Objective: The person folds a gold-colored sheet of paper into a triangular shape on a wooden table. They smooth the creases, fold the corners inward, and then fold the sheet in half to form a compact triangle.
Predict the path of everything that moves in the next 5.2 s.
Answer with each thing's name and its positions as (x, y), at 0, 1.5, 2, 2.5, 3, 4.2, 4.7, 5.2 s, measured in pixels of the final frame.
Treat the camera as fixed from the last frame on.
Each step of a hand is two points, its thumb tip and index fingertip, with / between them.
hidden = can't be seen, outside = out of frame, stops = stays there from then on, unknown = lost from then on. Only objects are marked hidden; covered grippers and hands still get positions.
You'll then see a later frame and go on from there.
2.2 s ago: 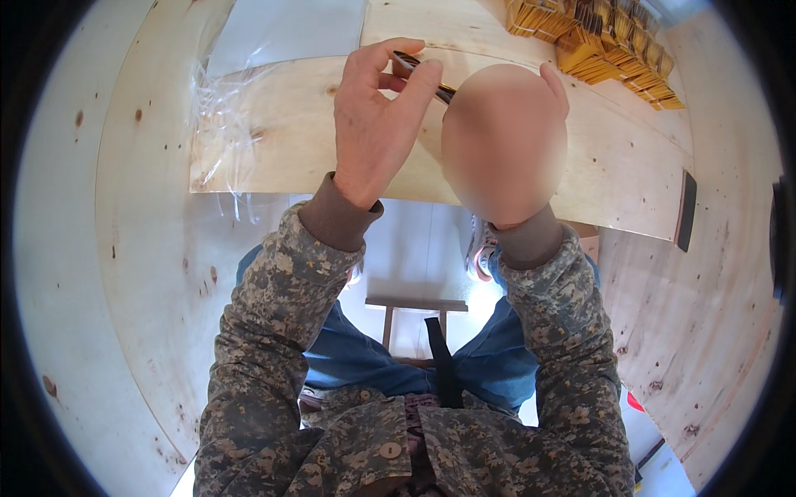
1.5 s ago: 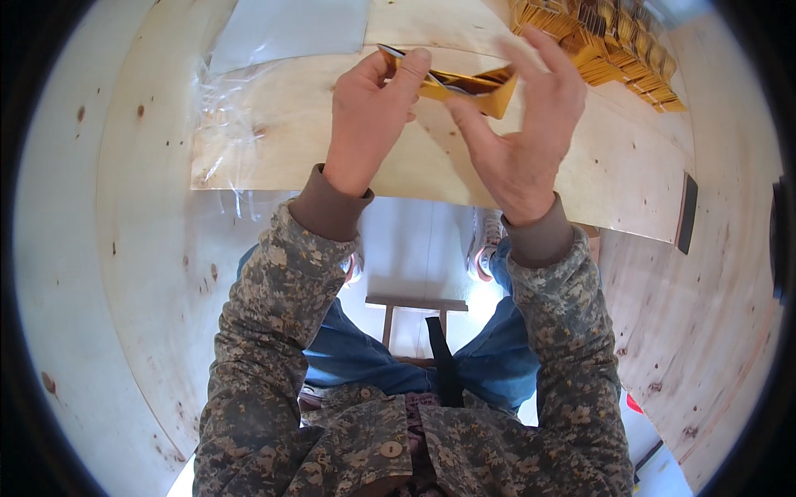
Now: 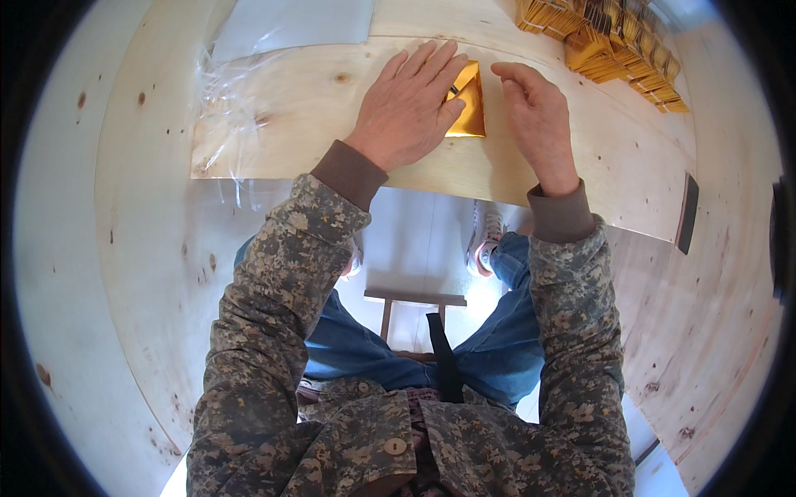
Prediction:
folded gold foil paper: (460, 99) (454, 102) (451, 103) (458, 108) (468, 81) (460, 102) (455, 102) (449, 99)
left hand: (459, 101)/(461, 55) (455, 110)/(439, 61) (445, 108)/(434, 63) (431, 143)/(433, 136) (414, 57)/(417, 35) (463, 115)/(455, 63) (453, 106)/(451, 62) (449, 108)/(429, 56)
right hand: (509, 81)/(497, 69) (463, 101)/(457, 65) (460, 101)/(456, 66) (460, 126)/(465, 82) (481, 90)/(481, 73) (473, 85)/(469, 56) (457, 88)/(453, 56) (458, 90)/(453, 61)

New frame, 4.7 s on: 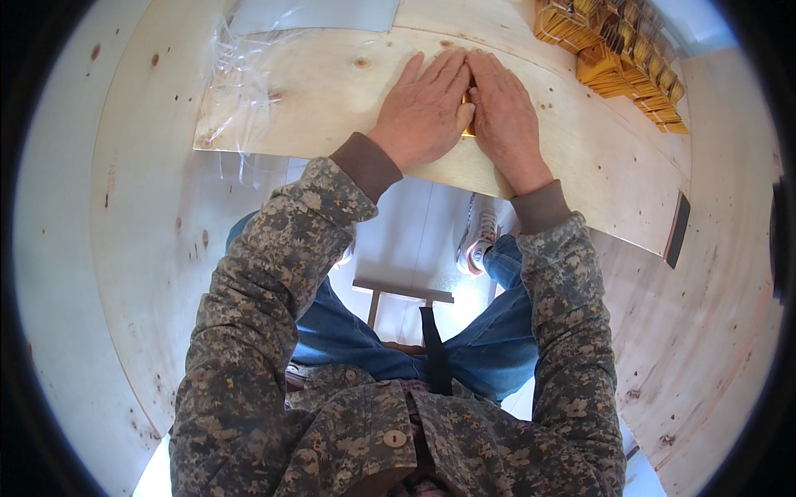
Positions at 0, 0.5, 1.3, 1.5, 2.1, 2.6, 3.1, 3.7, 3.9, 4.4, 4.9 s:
left hand: (466, 104)/(469, 62) (462, 105)/(448, 53) (471, 135)/(454, 73) (491, 112)/(473, 52) (477, 125)/(467, 63) (477, 138)/(477, 71) (475, 143)/(475, 74) (476, 148)/(473, 74) (474, 147)/(473, 71) (480, 134)/(458, 44) (483, 129)/(467, 52)
right hand: (472, 87)/(471, 55) (472, 89)/(470, 60) (468, 90)/(469, 63) (466, 92)/(468, 63) (472, 92)/(481, 52) (476, 87)/(485, 52) (475, 85)/(476, 56) (467, 87)/(474, 58) (458, 95)/(472, 58) (446, 106)/(468, 57) (449, 108)/(465, 58)

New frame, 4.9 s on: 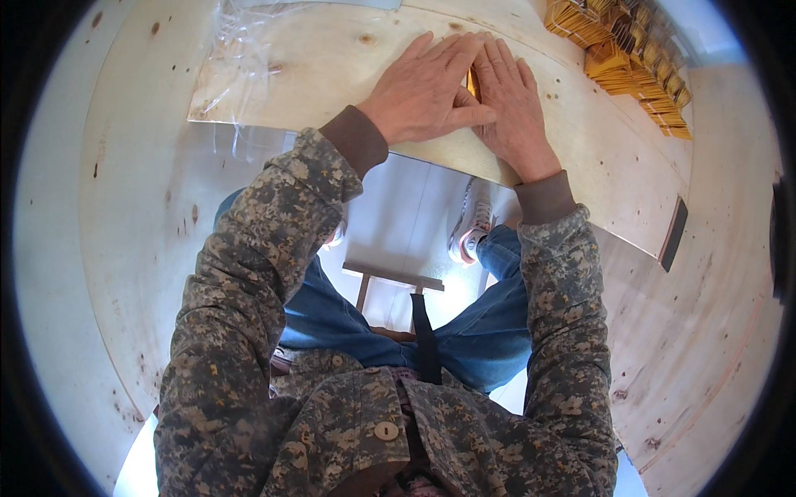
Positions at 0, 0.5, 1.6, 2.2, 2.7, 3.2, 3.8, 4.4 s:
folded gold foil paper: (473, 82) (469, 77) (560, 62) (597, 67) (590, 59) (586, 56) (590, 58) hidden
left hand: (487, 113)/(476, 35) (436, 50)/outside (553, 44)/(555, 46) (596, 56)/(590, 55) (604, 60)/(587, 36) (597, 80)/(589, 42) (591, 68)/(582, 42) (554, 64)/(552, 49)
right hand: (454, 90)/(473, 42) (439, 101)/(481, 41) (559, 86)/(563, 55) (619, 80)/(589, 58) (581, 85)/(579, 73) (571, 85)/(576, 64) (564, 85)/(571, 64) (571, 84)/(578, 74)

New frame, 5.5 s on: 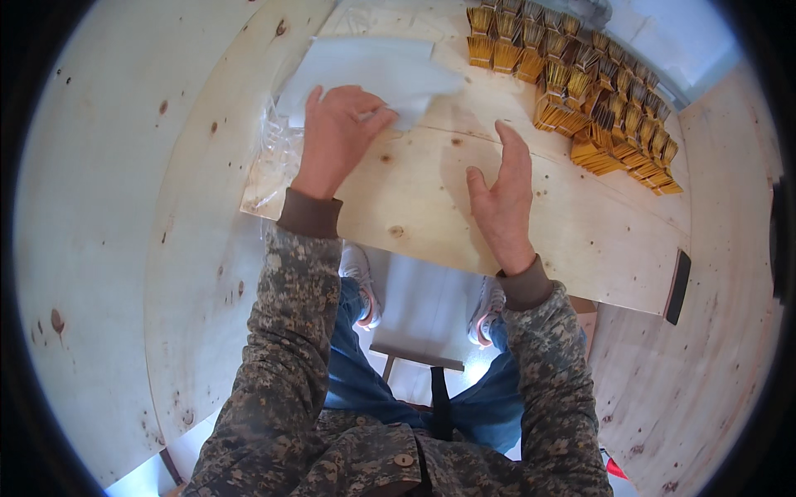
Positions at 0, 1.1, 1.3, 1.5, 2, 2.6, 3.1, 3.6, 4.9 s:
gold foil sheet with white back: (371, 84) (442, 195) (455, 197) (461, 213) (468, 218) (468, 210) (460, 205) stops
left hand: (388, 118)/(379, 112) (401, 178)/(391, 144) (426, 214)/(420, 178) (436, 239)/(428, 200) (445, 247)/(437, 203) (453, 248)/(427, 196) (451, 243)/(417, 192) (454, 239)/(422, 188) (457, 239)/(424, 185)
right hand: (478, 166)/(486, 135) (532, 215)/(540, 201) (535, 216)/(546, 201) (541, 223)/(552, 209) (532, 240)/(541, 220) (526, 246)/(535, 218) (526, 252)/(538, 221) stops

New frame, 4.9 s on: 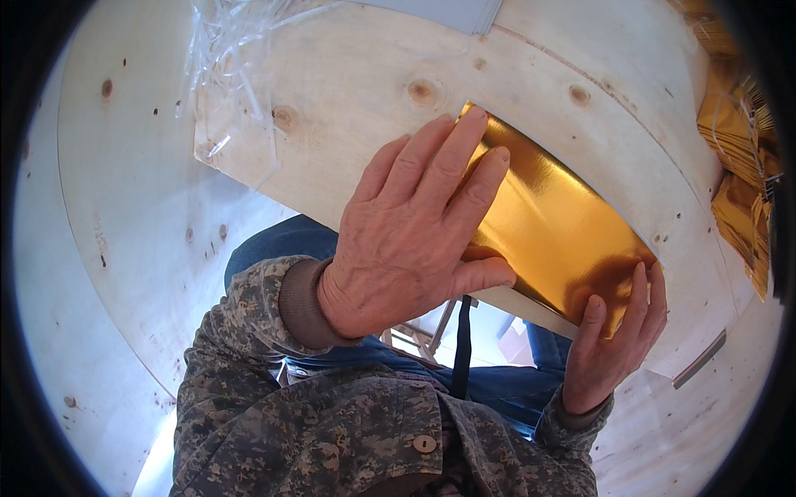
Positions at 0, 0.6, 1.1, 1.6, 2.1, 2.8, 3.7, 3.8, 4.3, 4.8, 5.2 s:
gold foil sheet with white back: (547, 221) (552, 240) (562, 244) (563, 242) (563, 242) (550, 227) (542, 214) (541, 214) (544, 216) stops
left hand: (517, 277)/(490, 151) (497, 269)/(474, 146) (490, 269)/(464, 139) unknown
right hand: (598, 293)/(639, 262) (583, 301)/(633, 270) (580, 298)/(631, 266) (583, 293)/(631, 263) (582, 294)/(631, 261) (596, 298)/(635, 265) stops

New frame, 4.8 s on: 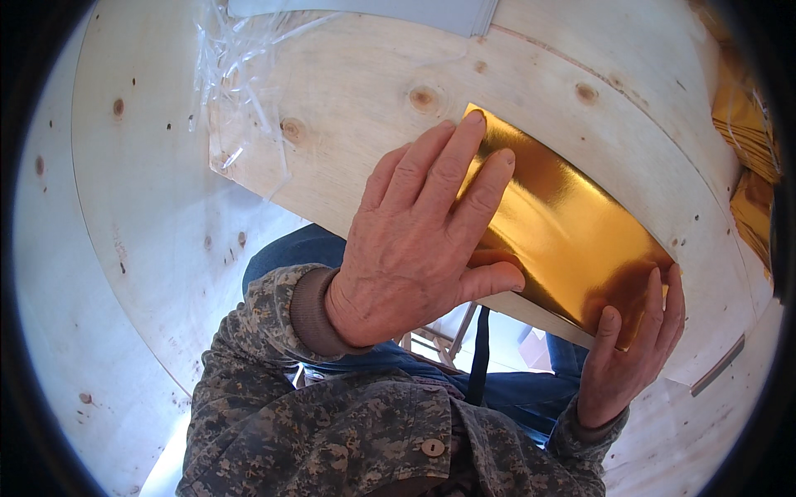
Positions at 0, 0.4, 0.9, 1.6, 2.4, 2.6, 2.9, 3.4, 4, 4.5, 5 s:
gold foil sheet with white back: (558, 227) (561, 226) (574, 262) (578, 260) (586, 222) (588, 206) (601, 197) (603, 210) (585, 206) (595, 193) (588, 198)
left hand: (522, 288)/(497, 156) (524, 284)/(494, 154) (508, 292)/(482, 164) (511, 294)/(481, 163) (559, 226)/(510, 144) (563, 224)/(508, 137) (569, 217)/(516, 122) (575, 216)/(522, 122) (550, 302)/(565, 234) (490, 245)/(460, 172) (548, 177)/(577, 126)
right hand: (616, 309)/(655, 270) (614, 305)/(653, 268) (603, 318)/(654, 281) (611, 309)/(655, 276) (618, 274)/(645, 269) (618, 230)/(649, 239) (629, 218)/(656, 228) (593, 219)/(595, 204) (602, 215)/(600, 189) (601, 212)/(598, 190) (581, 220)/(598, 188)

